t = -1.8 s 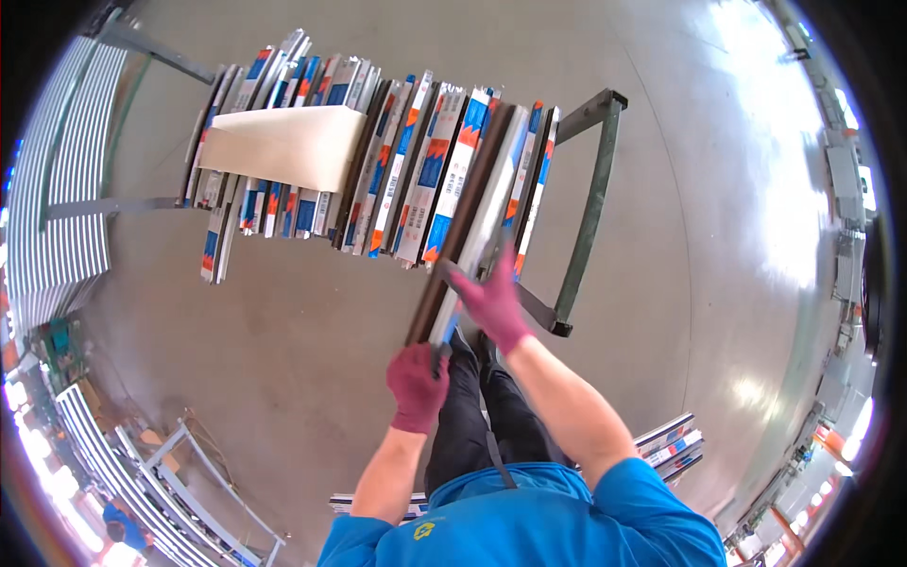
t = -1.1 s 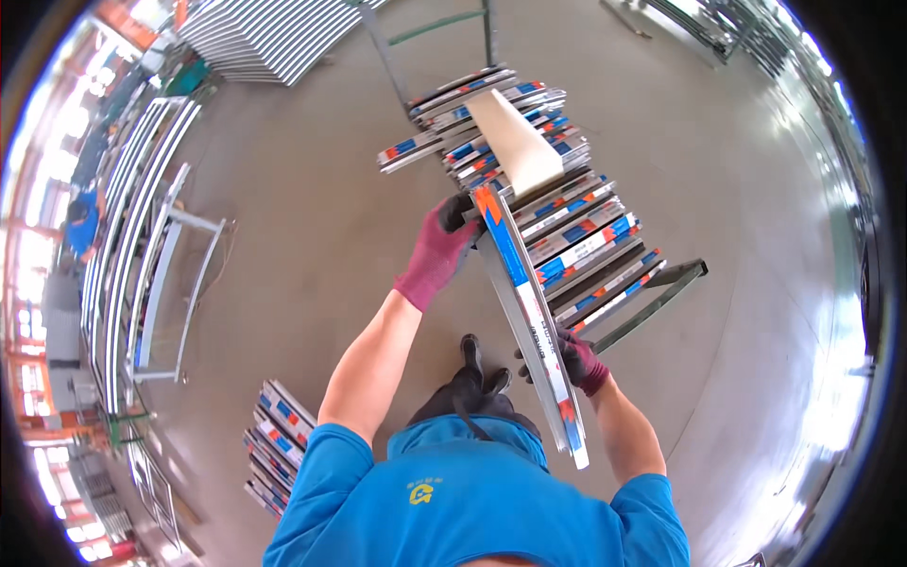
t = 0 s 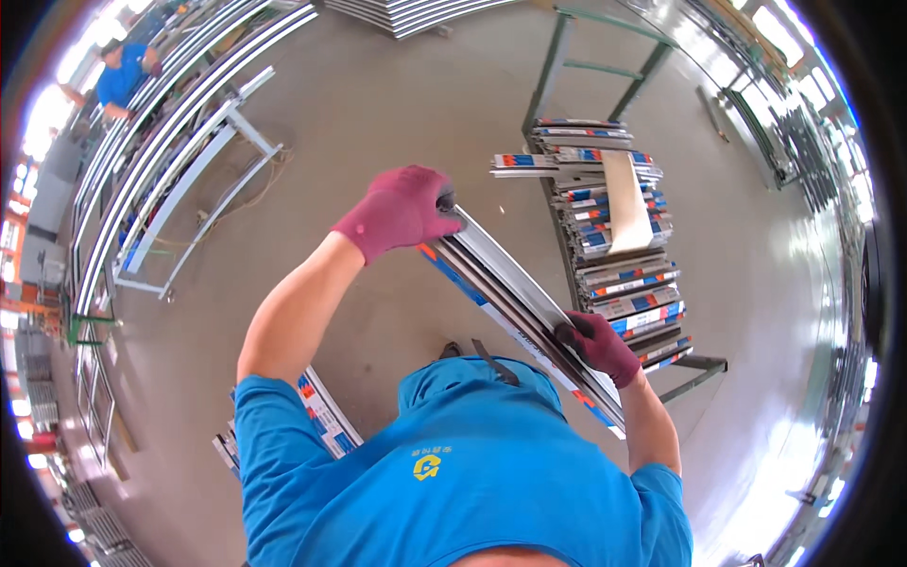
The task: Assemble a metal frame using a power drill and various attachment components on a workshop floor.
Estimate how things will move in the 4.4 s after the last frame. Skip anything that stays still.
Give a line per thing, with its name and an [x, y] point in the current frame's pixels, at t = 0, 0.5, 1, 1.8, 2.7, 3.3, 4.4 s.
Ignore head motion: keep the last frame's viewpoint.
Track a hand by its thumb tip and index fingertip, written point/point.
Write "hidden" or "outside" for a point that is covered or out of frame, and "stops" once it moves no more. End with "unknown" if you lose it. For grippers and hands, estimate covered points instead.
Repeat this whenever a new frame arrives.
short aluminium profile with blue and orange film: [523, 312] [429, 230] [315, 159] [200, 195] [120, 267] stops
left hand: [454, 217]/[440, 201] [294, 144]/[293, 155] [227, 170]/[224, 161] [136, 224]/[135, 227] [97, 298]/[104, 298] [84, 285]/[91, 287] [98, 292]/[106, 291]
right hand: [564, 332]/[553, 321] [473, 231]/[465, 231] [360, 159]/[358, 170] [204, 181]/[213, 187] [147, 211]/[158, 215] [130, 196]/[134, 200] [119, 206]/[120, 205]

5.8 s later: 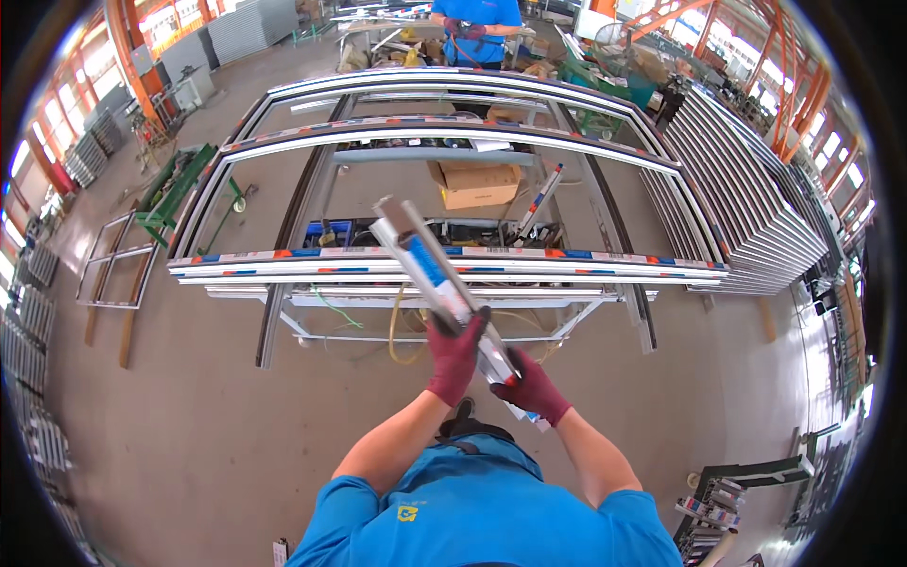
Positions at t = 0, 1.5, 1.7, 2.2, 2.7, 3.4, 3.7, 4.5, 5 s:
short aluminium profile with blue and orange film: [451, 298] [480, 120] [482, 113] [479, 96] [478, 98] [482, 100] [481, 104] [466, 106] [482, 122]
left hand: [479, 314]/[455, 299] [457, 169]/[450, 168] [443, 168]/[440, 166] [408, 265]/[395, 258] [407, 274]/[395, 261] [404, 282]/[394, 269] [403, 285]/[395, 271] [407, 278]/[396, 268] [408, 267]/[399, 257]
right hand: [494, 390]/[505, 350] [464, 141]/[469, 146] [478, 128]/[484, 134] [478, 104]/[482, 109] [479, 106]/[482, 110] [485, 109]/[489, 114] [483, 109]/[487, 117] [475, 111]/[480, 128] [481, 120]/[482, 122]

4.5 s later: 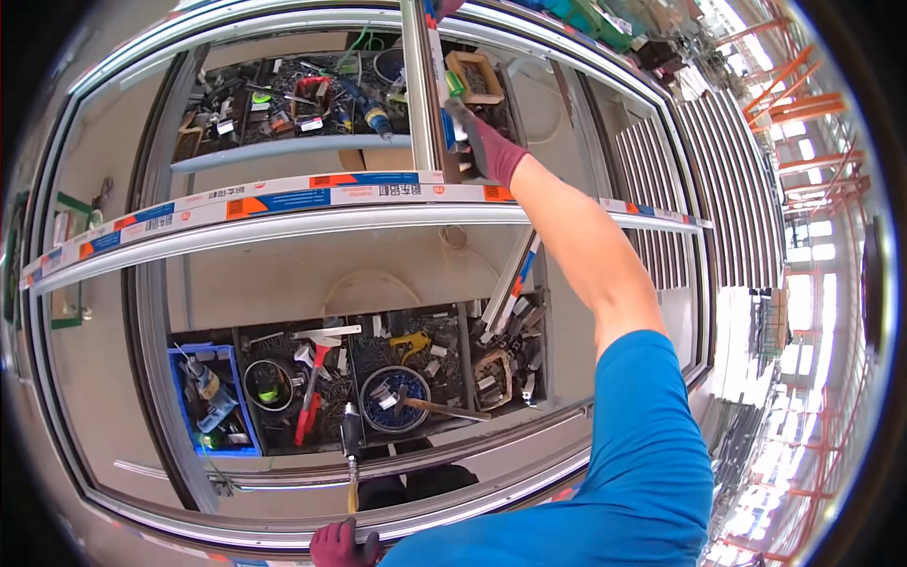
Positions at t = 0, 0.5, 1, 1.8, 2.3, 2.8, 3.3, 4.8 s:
short aluminium profile with blue and orange film: [429, 82] [459, 121] hidden hidden hidden hidden hidden outside
pneumatic screwdriver with air hose: [351, 432] [351, 432] [353, 436] [347, 433] [421, 459] [449, 487] [433, 486] [466, 533]
left hand: [374, 537]/[351, 519] [372, 532]/[352, 515] [369, 523]/[351, 506] [371, 434]/[368, 435] [409, 460]/[414, 445] [411, 395]/[407, 386] [406, 387]/[411, 383] outside
right hand: [450, 104]/[450, 131] [460, 126]/[458, 121] [531, 316]/[544, 272] [439, 493]/[417, 484] [458, 491]/[438, 480] [469, 534]/[457, 519] [431, 537]/[441, 519] outside

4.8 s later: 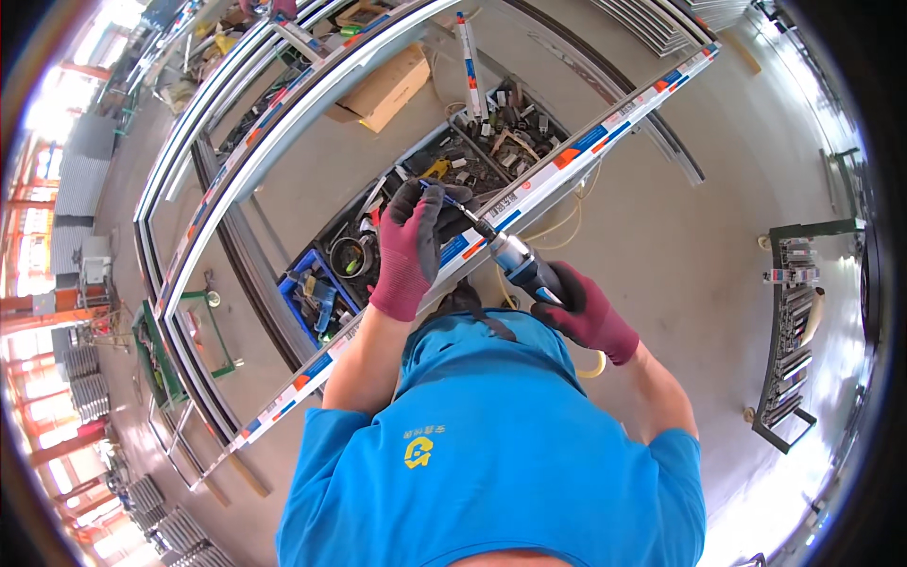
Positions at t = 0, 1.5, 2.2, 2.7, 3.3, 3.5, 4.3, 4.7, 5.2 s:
pneumatic screwdriver with air hose: [522, 265] [379, 94] [375, 97] [372, 98] [367, 94] stops
blue screw: [432, 190] [341, 60] [340, 63] [338, 63] [339, 63] [337, 62] [336, 62] hidden hidden
left hand: [432, 188]/[446, 188] [357, 40]/[347, 43] [352, 47]/[349, 53] [343, 55]/[355, 47] [345, 57]/[356, 49] [341, 58]/[352, 51] [343, 55]/[356, 44] [357, 48]/[355, 49] [318, 31]/[324, 30]
right hand: [539, 313]/[535, 277] [373, 98]/[388, 106] [371, 103]/[383, 108] [368, 105]/[381, 109] [363, 99]/[376, 107] stops

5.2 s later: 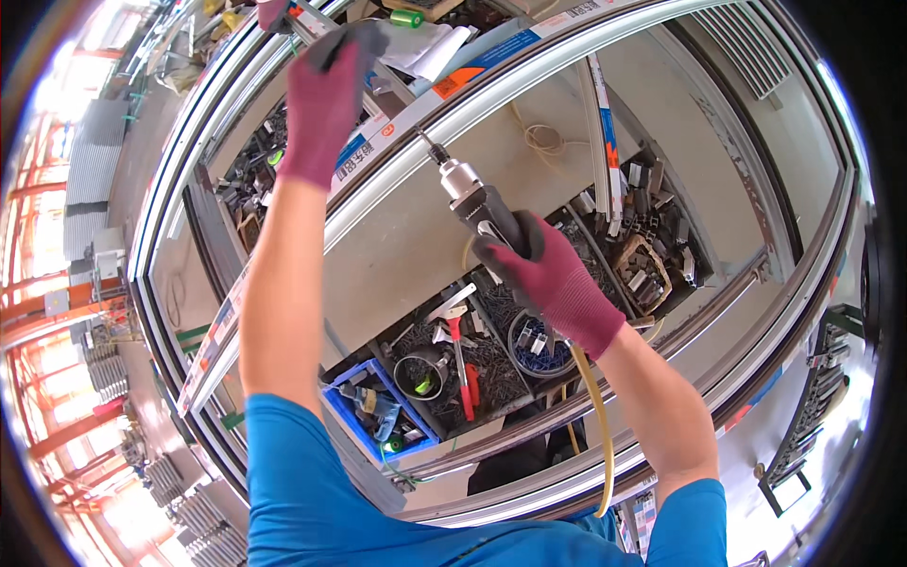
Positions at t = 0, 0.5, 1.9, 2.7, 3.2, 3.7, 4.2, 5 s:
pneumatic screwdriver with air hose: [483, 215] [514, 300] [511, 266] [502, 235] [499, 232] [484, 221] stops
blue screw: hidden [396, 218] [421, 167] [421, 148] stops
left hand: [365, 47]/[376, 41] [397, 227]/[392, 202] [448, 214]/[462, 186] [442, 187]/[447, 161] [344, 147]/[334, 164] [345, 149]/[335, 165] [382, 198]/[368, 186] [458, 185]/[477, 182]
right hand: [481, 243]/[493, 248] [524, 339]/[527, 311] [514, 306]/[531, 288] [505, 266]/[519, 254] [498, 267]/[517, 252] [482, 253]/[507, 240] [474, 258]/[497, 234] [490, 263]/[502, 234]

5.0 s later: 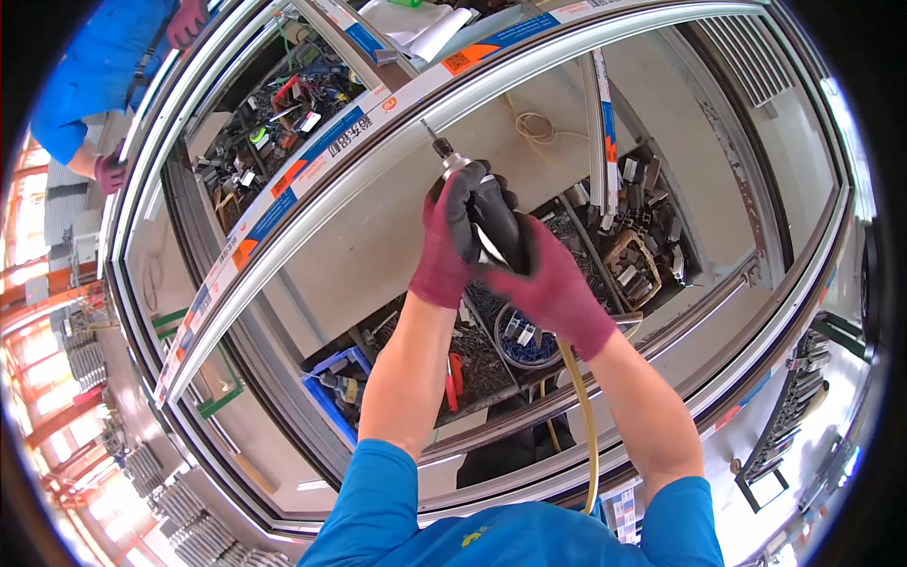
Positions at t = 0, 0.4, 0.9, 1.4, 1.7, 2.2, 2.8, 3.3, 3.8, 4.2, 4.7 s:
short aluminium profile with blue and orange film: [351, 37] [351, 37] [351, 37] [351, 37] [351, 37] [351, 37] [351, 37] [360, 16] [343, 21] stops
pneumatic screwdriver with air hose: [486, 210] [483, 207] [495, 225] [497, 225] [503, 227] [514, 223] [515, 217] [522, 221] [504, 222] [487, 215] [479, 205]
blue screw: [425, 125] [426, 123] [428, 125] [427, 125] [428, 123] [429, 123] [431, 126] [447, 127] [429, 126] [422, 128] [420, 124]
left hand: [465, 168]/[484, 165] [412, 138]/[455, 132] [415, 138]/[454, 132] [421, 129]/[450, 134] [426, 133]/[452, 138] [426, 133]/[451, 134] [429, 136]/[443, 139] [388, 46]/[384, 45] [380, 29]/[385, 36] stops
right hand: [496, 253]/[507, 223] [483, 247]/[502, 218] [500, 266]/[515, 229] [499, 267]/[514, 231] [507, 264]/[526, 229] [534, 227]/[531, 242] [512, 257]/[527, 228] [511, 244]/[517, 225] [503, 238]/[506, 243] [489, 232]/[500, 233] [476, 225]/[491, 223]

